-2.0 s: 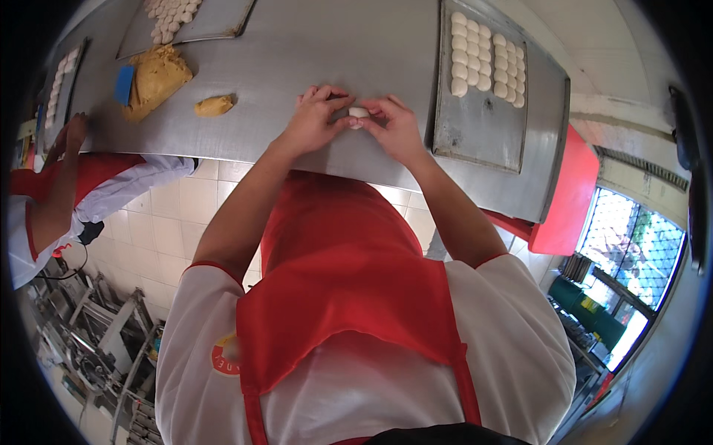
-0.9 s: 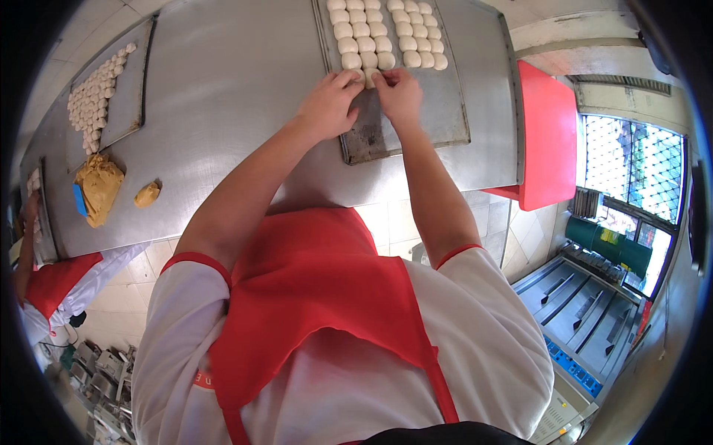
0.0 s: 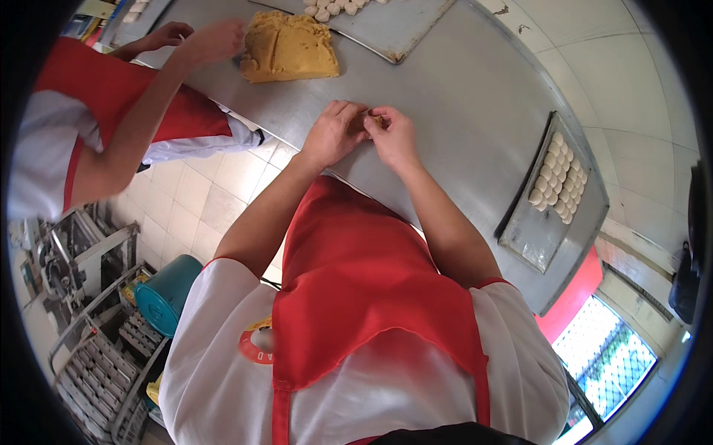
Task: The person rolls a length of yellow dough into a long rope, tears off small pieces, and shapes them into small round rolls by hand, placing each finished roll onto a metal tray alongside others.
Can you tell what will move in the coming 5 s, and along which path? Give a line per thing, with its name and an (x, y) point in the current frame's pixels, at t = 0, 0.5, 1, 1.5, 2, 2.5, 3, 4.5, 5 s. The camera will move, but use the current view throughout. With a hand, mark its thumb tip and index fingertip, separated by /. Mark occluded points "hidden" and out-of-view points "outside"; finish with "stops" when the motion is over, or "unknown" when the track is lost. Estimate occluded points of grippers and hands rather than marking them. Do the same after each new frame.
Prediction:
short yellow dough log: (371, 120) (343, 99) (349, 118) stops
white dough roll: hidden hidden (395, 63) (434, 179) (438, 186) (439, 186) (438, 192) (428, 185) (436, 186)
small yellow dough piece: hidden hidden (327, 129) (388, 155) (435, 178) (435, 182) hidden hidden hidden
left hand: (366, 132)/(367, 112) (357, 96)/(352, 84) (321, 107)/(338, 111) (402, 151)/(408, 160) (428, 180)/(442, 159) (434, 195)/(435, 175) (436, 190)/(441, 183) (410, 154)/(416, 141) (426, 187)/(438, 176)
right hand: (365, 119)/(370, 113) (361, 76)/(366, 70) (399, 64)/(405, 59) (439, 146)/(446, 134) (439, 187)/(443, 180) (441, 190)/(438, 185) (439, 201)/(445, 185) (433, 141)/(445, 136) (430, 193)/(444, 175)

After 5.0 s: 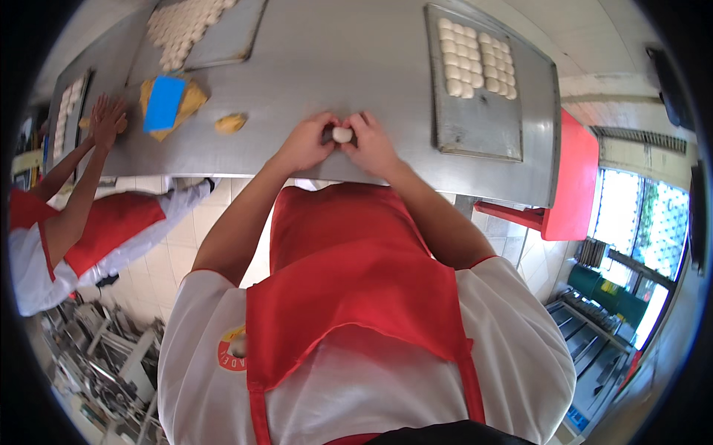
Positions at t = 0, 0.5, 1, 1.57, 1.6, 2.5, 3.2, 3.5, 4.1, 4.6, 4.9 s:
white dough roll: (342, 135) (475, 94) stops
white dough roll: hidden hidden hidden hidden hidden hidden (363, 129) (350, 131) (353, 135) (337, 135) (342, 132)
small yellow dough piece: hidden hidden hidden hidden hidden hidden (239, 139) (293, 121) (347, 134) (336, 135) (340, 137)
left hand: (334, 141)/(338, 126) (460, 112)/(472, 89) (456, 117)/(468, 89) (231, 141)/(223, 118) (231, 140)/(224, 118) (211, 105)/(216, 103) (239, 120)/(248, 128) (301, 109)/(313, 115) (346, 138)/(346, 117) (335, 141)/(336, 130) (340, 132)/(342, 123)
right hand: (343, 145)/(345, 121) (476, 95)/(477, 91) (470, 92)/(479, 82) (376, 99)/(375, 83) (353, 102)/(350, 87) (214, 61)/(219, 55) (356, 127)/(377, 126) (343, 94)/(343, 82) (355, 136)/(361, 122) (341, 143)/(341, 132) (349, 138)/(346, 121)

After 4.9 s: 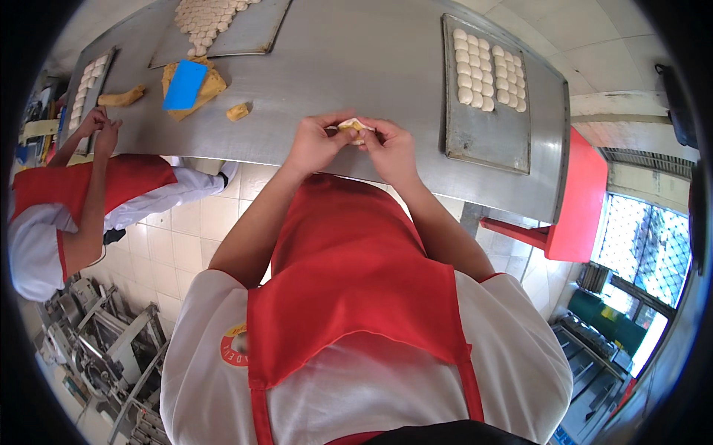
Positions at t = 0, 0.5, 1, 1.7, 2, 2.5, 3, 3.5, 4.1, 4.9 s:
white dough roll: (354, 128) (358, 122) (359, 122) (365, 129) (366, 132) (480, 125) (496, 109) (502, 107) stops
left hand: (352, 126)/(355, 119) (362, 126)/(366, 118) (356, 158)/(361, 122) (344, 109)/(345, 98) (357, 140)/(363, 122) (475, 136)/(472, 122) (495, 121)/(484, 100) (435, 113)/(427, 88) (250, 120)/(241, 104) (228, 81)/(227, 72)
right hand: (360, 133)/(360, 118) (370, 132)/(371, 117) (358, 145)/(360, 127) (365, 114)/(373, 102) (369, 141)/(371, 120) (481, 129)/(489, 125) (496, 107)/(499, 105) (481, 112)/(497, 92) (358, 95)/(356, 83) (226, 61)/(230, 56)

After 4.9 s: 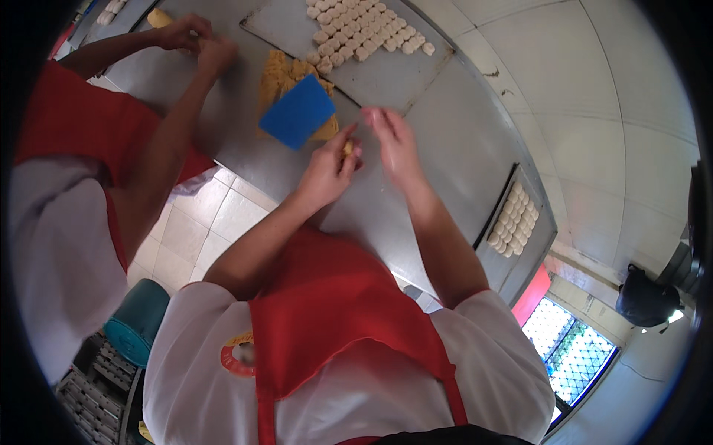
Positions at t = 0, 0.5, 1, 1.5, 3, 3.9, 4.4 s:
white dough roll: hidden (430, 104) (419, 227) (423, 238) (444, 261) (421, 229) (417, 231)
small yellow dough piece: (348, 148) (334, 174) (370, 218) (436, 221) (435, 247) hidden hidden
left hand: (360, 150)/(356, 129) (340, 159)/(348, 170) (391, 195)/(393, 206) (428, 217)/(436, 197) (433, 258)/(437, 244) (401, 239)/(417, 224) (403, 214)/(408, 201)
right hand: (367, 120)/(367, 110) (424, 112)/(433, 105) (435, 203)/(441, 186) (425, 227)/(434, 224) (435, 259)/(443, 245) (414, 239)/(418, 225) (417, 207)/(427, 196)

